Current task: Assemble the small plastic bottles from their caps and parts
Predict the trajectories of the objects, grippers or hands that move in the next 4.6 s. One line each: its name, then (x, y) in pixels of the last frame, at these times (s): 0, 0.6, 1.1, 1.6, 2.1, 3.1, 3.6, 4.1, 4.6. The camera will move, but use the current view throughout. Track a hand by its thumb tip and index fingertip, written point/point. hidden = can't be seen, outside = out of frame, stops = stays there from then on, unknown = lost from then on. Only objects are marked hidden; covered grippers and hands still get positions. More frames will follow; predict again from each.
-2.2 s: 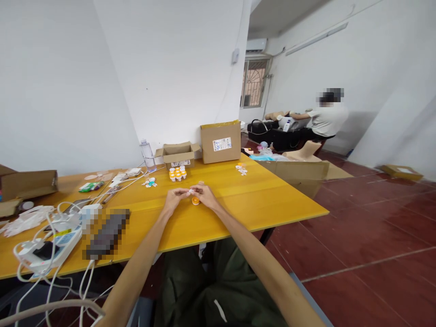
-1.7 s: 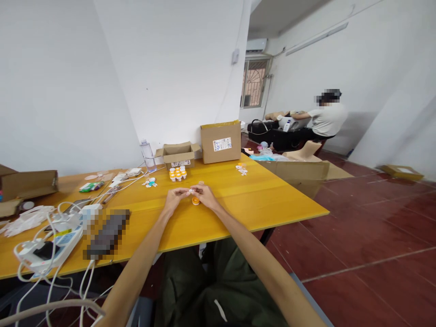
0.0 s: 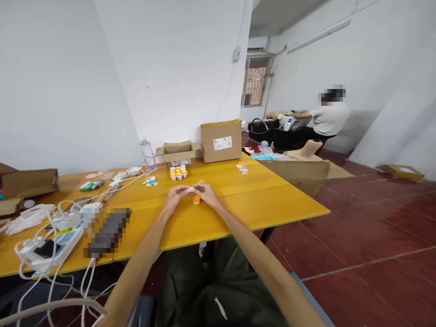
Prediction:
left hand: (191, 191)/(190, 190) (193, 192)/(191, 187) (201, 205)/(197, 200) (197, 200)/(194, 196) stops

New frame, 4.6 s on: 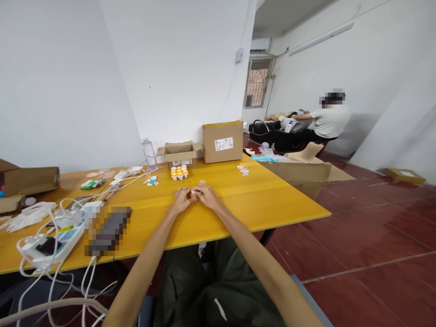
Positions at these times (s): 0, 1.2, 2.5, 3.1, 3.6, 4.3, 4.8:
left hand: (194, 199)/(193, 198) (195, 199)/(194, 197) (194, 198)/(193, 195) (193, 198)/(195, 195) (195, 195)/(194, 191) (194, 190)/(195, 190) (193, 188)/(194, 192)
right hand: (191, 192)/(188, 195) (193, 189)/(190, 190) (196, 184)/(195, 183) (192, 191)/(190, 188) stops

